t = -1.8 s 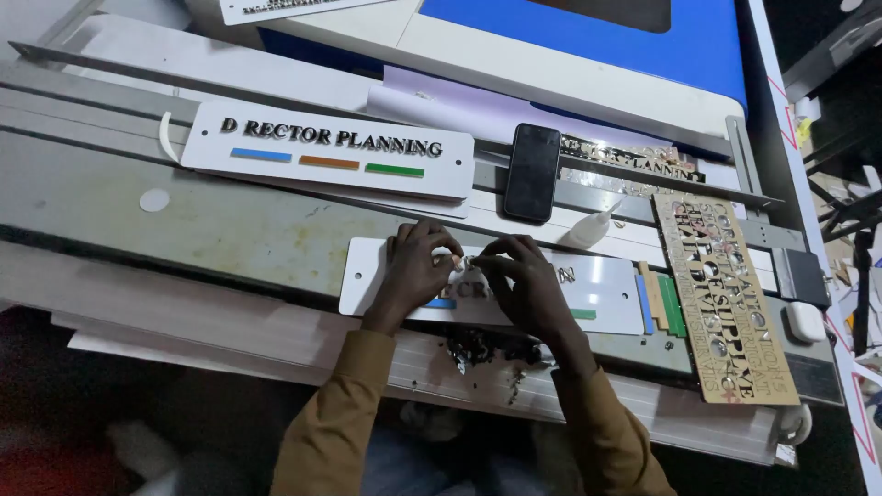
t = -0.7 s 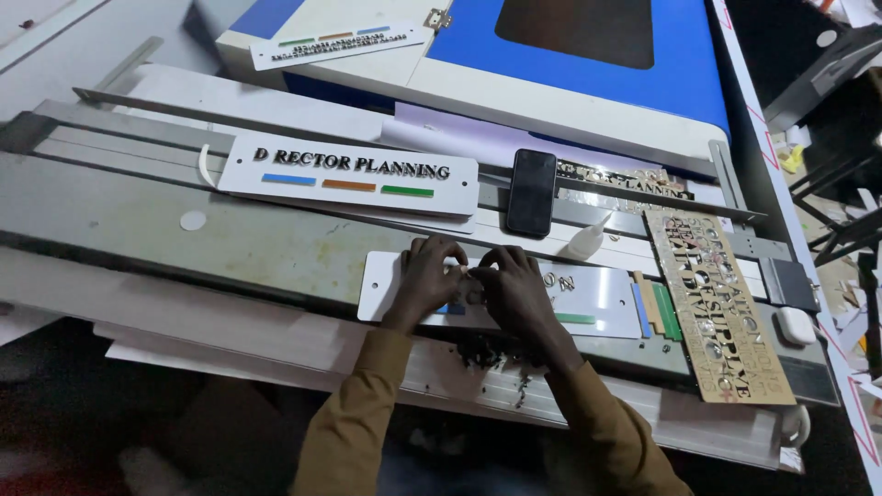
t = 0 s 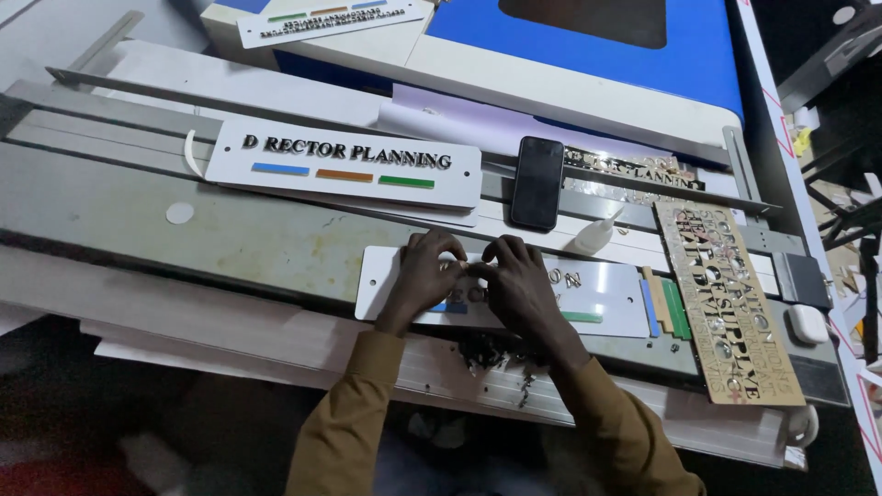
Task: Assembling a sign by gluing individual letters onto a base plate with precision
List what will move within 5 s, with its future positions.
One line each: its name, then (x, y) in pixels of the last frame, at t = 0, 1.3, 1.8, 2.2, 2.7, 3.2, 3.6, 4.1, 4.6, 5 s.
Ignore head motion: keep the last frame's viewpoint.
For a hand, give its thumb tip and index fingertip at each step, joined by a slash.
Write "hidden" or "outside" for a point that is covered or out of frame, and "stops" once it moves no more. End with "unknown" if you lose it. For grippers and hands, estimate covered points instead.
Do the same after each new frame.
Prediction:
small white glue bottle: (594, 237) (594, 237) (594, 237) (594, 237) (594, 237) (594, 237) (605, 242) (557, 267) (547, 272) (545, 271)
gold letter P: hidden hidden hidden hidden (478, 270) (476, 269) (469, 252) (452, 244) stops
left hand: (463, 267)/(464, 263) (465, 268)/(467, 268) (472, 261)/(472, 261) (468, 262)/(466, 257) (469, 263)/(464, 258) (476, 280)/(475, 268) (472, 259)/(468, 251) (452, 250)/(451, 244) stops
right hand: (489, 288)/(476, 276) (474, 297)/(471, 288) (475, 297)/(474, 289) (476, 298)/(476, 300) (529, 288)/(517, 273) (586, 256)/(621, 225) (599, 244)/(610, 218) (549, 268)/(556, 254) (534, 276)/(544, 261) (533, 276)/(541, 263)

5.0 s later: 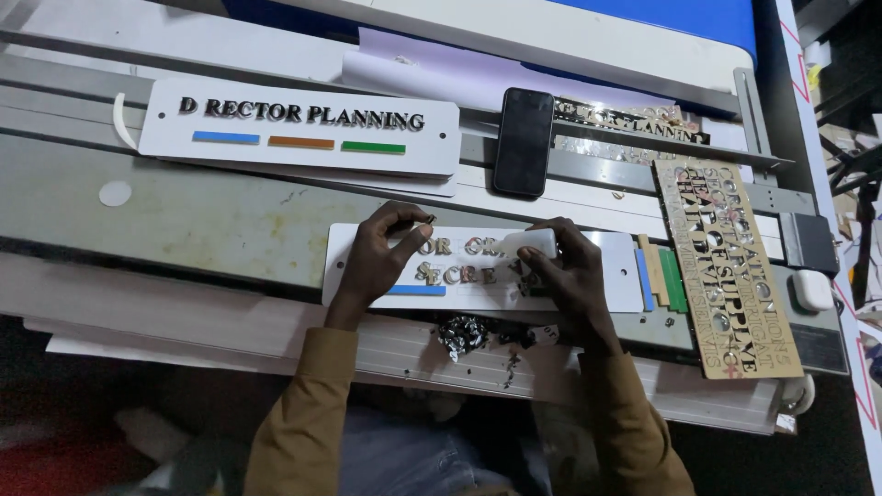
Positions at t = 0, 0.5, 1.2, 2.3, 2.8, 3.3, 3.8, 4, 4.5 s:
small white glue bottle: (531, 244) (527, 246) (524, 247) (529, 245) (529, 246) (529, 244) (538, 238) (550, 229) (604, 209)
gold letter P: (430, 219) (430, 221) (429, 220) (430, 220) (429, 220) (428, 219) (430, 220) (432, 223) (448, 231)
left hand: (431, 230)/(427, 220) (433, 231)/(428, 221) (431, 231)/(427, 220) (432, 231)/(428, 221) (430, 231)/(426, 220) (431, 229)/(428, 219) (432, 231)/(429, 220) (434, 232)/(431, 222) (453, 239)/(449, 226)
right hand: (516, 252)/(525, 237) (513, 255)/(523, 238) (512, 255)/(522, 237) (514, 251)/(526, 234) (515, 251)/(528, 234) (516, 250)/(527, 234) (522, 245)/(536, 228) (541, 237)/(559, 220) (587, 214)/(614, 184)

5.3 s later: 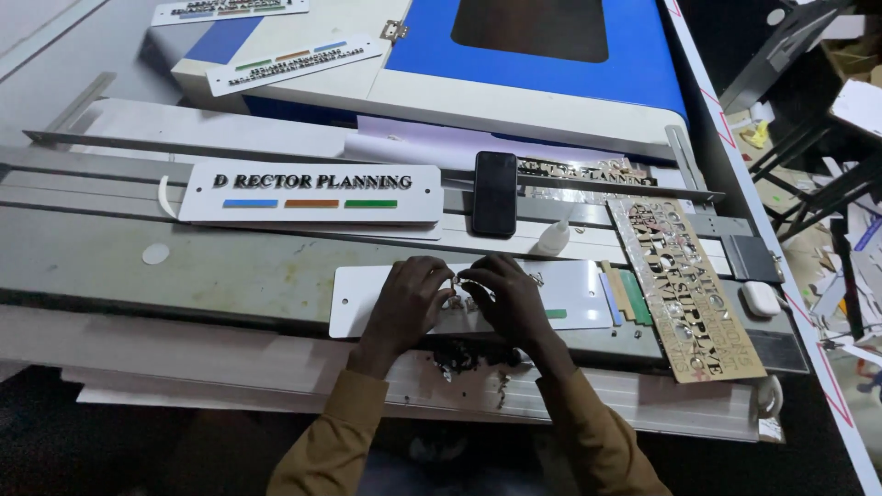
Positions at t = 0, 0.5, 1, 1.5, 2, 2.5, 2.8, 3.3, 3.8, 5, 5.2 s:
left hand: (453, 293)/(453, 277) (452, 289)/(453, 276) (443, 275)/(442, 266) stops

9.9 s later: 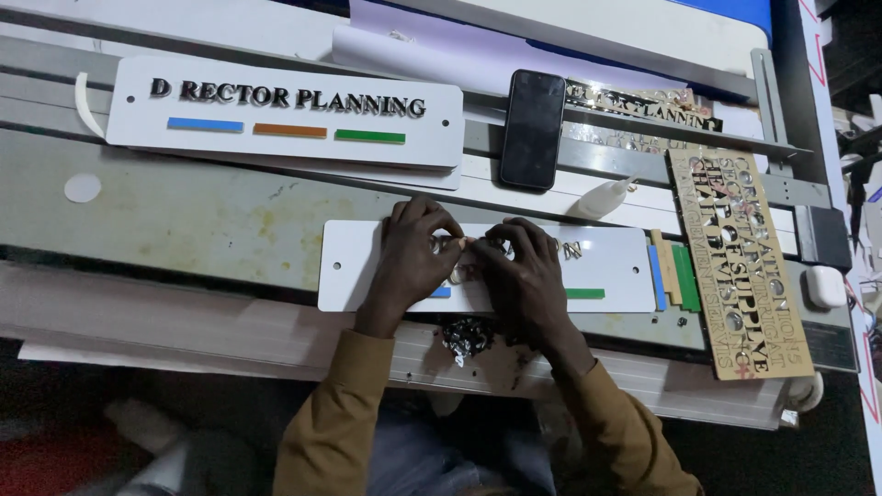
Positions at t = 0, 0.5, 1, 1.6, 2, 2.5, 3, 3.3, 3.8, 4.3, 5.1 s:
left hand: (456, 245)/(459, 240) (457, 241)/(457, 230) (459, 242)/(456, 233) (463, 241)/(454, 231) (460, 243)/(455, 233) (460, 241)/(457, 233) (460, 244)/(459, 237) (460, 247)/(468, 237) (458, 257)/(464, 256) (459, 252)/(462, 248) (480, 247)/(479, 234)
right hand: (476, 262)/(472, 247) (476, 264)/(470, 247) (474, 263)/(473, 249) (468, 270)/(467, 254) (480, 259)/(479, 246) (479, 261)/(476, 247) (477, 264)/(477, 247) (475, 265)/(477, 248) (475, 262)/(476, 247) (530, 244)/(521, 226) (549, 245)/(541, 233)

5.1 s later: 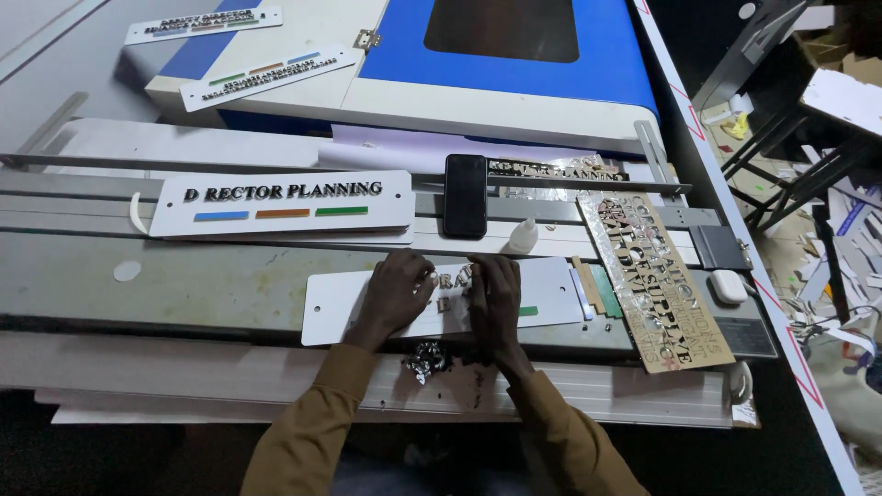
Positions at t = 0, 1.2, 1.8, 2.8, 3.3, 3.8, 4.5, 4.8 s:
small white glue bottle: (522, 237) (522, 237) (524, 237) (494, 267) (485, 269) stops
gold letter O: (431, 277) (387, 278) (413, 267) (404, 260) stops
left hand: (432, 280)/(432, 272) (388, 283)/(392, 274) (409, 270)/(419, 263) (406, 268)/(412, 255) stops
right hand: (475, 265)/(468, 258) (442, 291)/(434, 289) (520, 248)/(548, 218) (481, 270)/(491, 257) (473, 272)/(481, 259) stops

